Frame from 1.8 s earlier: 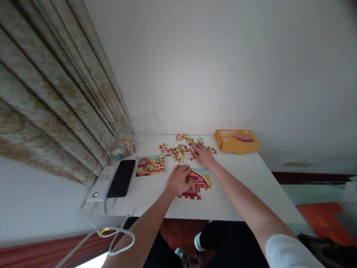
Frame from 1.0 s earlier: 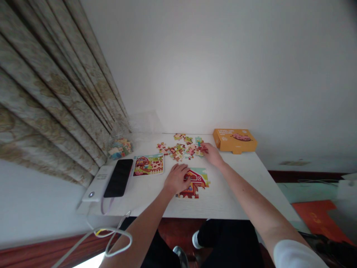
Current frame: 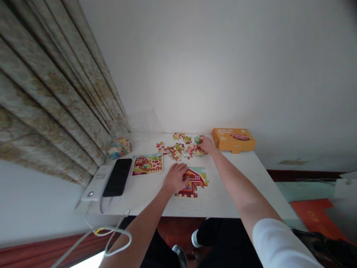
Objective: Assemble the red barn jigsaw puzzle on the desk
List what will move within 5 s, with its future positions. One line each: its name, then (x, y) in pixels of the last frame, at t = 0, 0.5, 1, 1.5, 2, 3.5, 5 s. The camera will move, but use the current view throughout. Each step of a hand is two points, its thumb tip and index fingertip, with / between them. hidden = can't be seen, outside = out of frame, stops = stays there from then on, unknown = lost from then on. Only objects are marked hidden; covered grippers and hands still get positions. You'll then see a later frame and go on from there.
teal farmer puzzle piece: (199, 140) (205, 139) (215, 179) (208, 186) (204, 186) (219, 170) (221, 166)
left hand: (187, 177)/(190, 170) (187, 176)/(190, 170) (187, 173)/(189, 169) (194, 191)/(199, 181) (194, 191)/(199, 182) (188, 180)/(191, 177) (198, 154)/(197, 148)
right hand: (197, 145)/(198, 137) (206, 139)/(209, 138) (216, 181)/(215, 174) (210, 186)/(209, 180) (206, 189)/(204, 183) (222, 173)/(219, 169) (221, 170)/(221, 166)

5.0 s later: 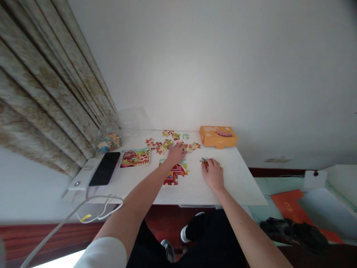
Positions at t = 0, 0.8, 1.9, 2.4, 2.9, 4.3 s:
red barn door puzzle piece: hidden (170, 146) (175, 151) (178, 178) (188, 179) (180, 172)
left hand: (184, 150)/(184, 145) (167, 150)/(168, 140) (174, 157)/(172, 150) (179, 182)/(178, 174) (179, 185)/(179, 176) (173, 180)/(178, 173)
right hand: (204, 164)/(205, 161) (204, 164)/(205, 161) (204, 164)/(205, 161) (195, 175)/(194, 173) (188, 178)/(188, 178) (181, 174)/(180, 169)

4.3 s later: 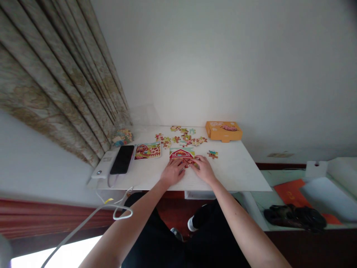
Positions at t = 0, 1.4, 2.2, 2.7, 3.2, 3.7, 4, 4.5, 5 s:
teal farmer puzzle piece: (213, 154) (212, 155) (192, 170) stops
left hand: (183, 170)/(188, 163) (186, 172)/(192, 166) (185, 172)/(191, 166) (186, 172)/(191, 168) (185, 172)/(191, 169) (187, 173)/(191, 169) (190, 178)/(192, 169) (187, 176)/(191, 169) (182, 165)/(187, 160)
right hand: (191, 165)/(189, 160) (212, 159)/(212, 152) (195, 176)/(192, 170) (197, 176)/(192, 172) (197, 176)/(192, 172) (196, 176)/(191, 173) (196, 176)/(191, 173) (197, 176)/(191, 173) (197, 172)/(195, 167)

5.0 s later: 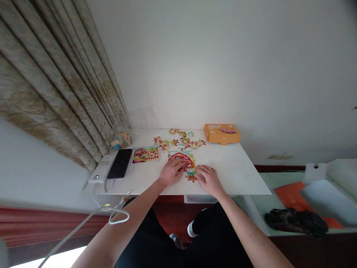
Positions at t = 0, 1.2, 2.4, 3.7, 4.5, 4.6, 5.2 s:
red, pink and yellow puzzle piece: (158, 140) (161, 139) (196, 165) (197, 168) stops
left hand: (181, 168)/(185, 163) (166, 141)/(161, 139) (197, 163)/(194, 161) (194, 177)/(196, 171) (185, 174)/(189, 167) (181, 173)/(183, 166) (180, 172)/(181, 166)
right hand: (196, 175)/(193, 170) (192, 177)/(193, 168) (199, 173)/(196, 165) (201, 171)/(196, 168) (201, 171)/(196, 167) (201, 170)/(197, 165) (186, 145)/(187, 141)

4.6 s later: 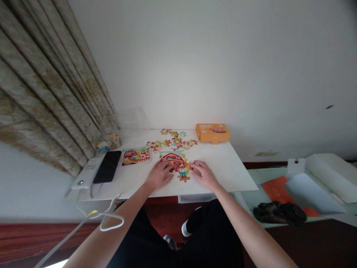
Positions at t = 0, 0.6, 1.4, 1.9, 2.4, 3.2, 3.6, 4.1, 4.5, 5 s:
yellow-green puzzle piece: hidden (180, 145) (187, 140) (192, 157) (201, 156) stops
orange and green puzzle piece: hidden hidden hidden (165, 144) (165, 144) (167, 143) (165, 144) (166, 178) (167, 178) (171, 177)
left hand: (173, 174)/(176, 167) (172, 173)/(173, 167) (171, 173)/(173, 167) (171, 172)/(173, 166) (167, 162)/(169, 157) (169, 144)/(167, 139) (167, 143)/(164, 141) (164, 171)/(161, 171) (167, 182)/(169, 176) (172, 181)/(174, 175)
right hand: (193, 170)/(189, 165) (178, 145)/(179, 142) (186, 140)/(185, 140) (195, 160)/(192, 157) (206, 160)/(203, 153) (202, 157)/(203, 155) (202, 157)/(203, 155) (197, 162)/(197, 159) (181, 172)/(178, 167) (181, 172)/(178, 167)

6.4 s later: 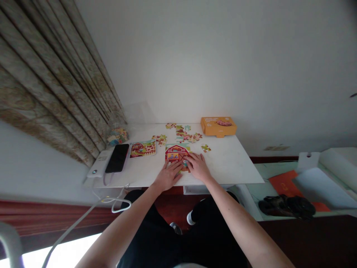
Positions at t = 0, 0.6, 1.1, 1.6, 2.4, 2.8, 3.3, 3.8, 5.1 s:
cream and red patterned puzzle piece: (163, 139) (163, 139) (163, 139) (164, 135) (166, 130) (203, 139) (194, 139) (199, 136) (205, 142)
left hand: (181, 174)/(185, 166) (172, 163)/(173, 156) (173, 163)/(173, 157) (173, 164)/(173, 157) (172, 163)/(173, 157) (172, 163)/(173, 156) (170, 162)/(172, 157) (169, 161)/(171, 159) (192, 166)/(194, 159)
right hand: (187, 162)/(184, 158) (191, 156)/(189, 153) (167, 140)/(167, 136) (162, 136)/(160, 133) (167, 131)/(166, 129) (202, 139)/(205, 136) (195, 143)/(194, 137) (196, 140)/(197, 135) (207, 153)/(206, 149)

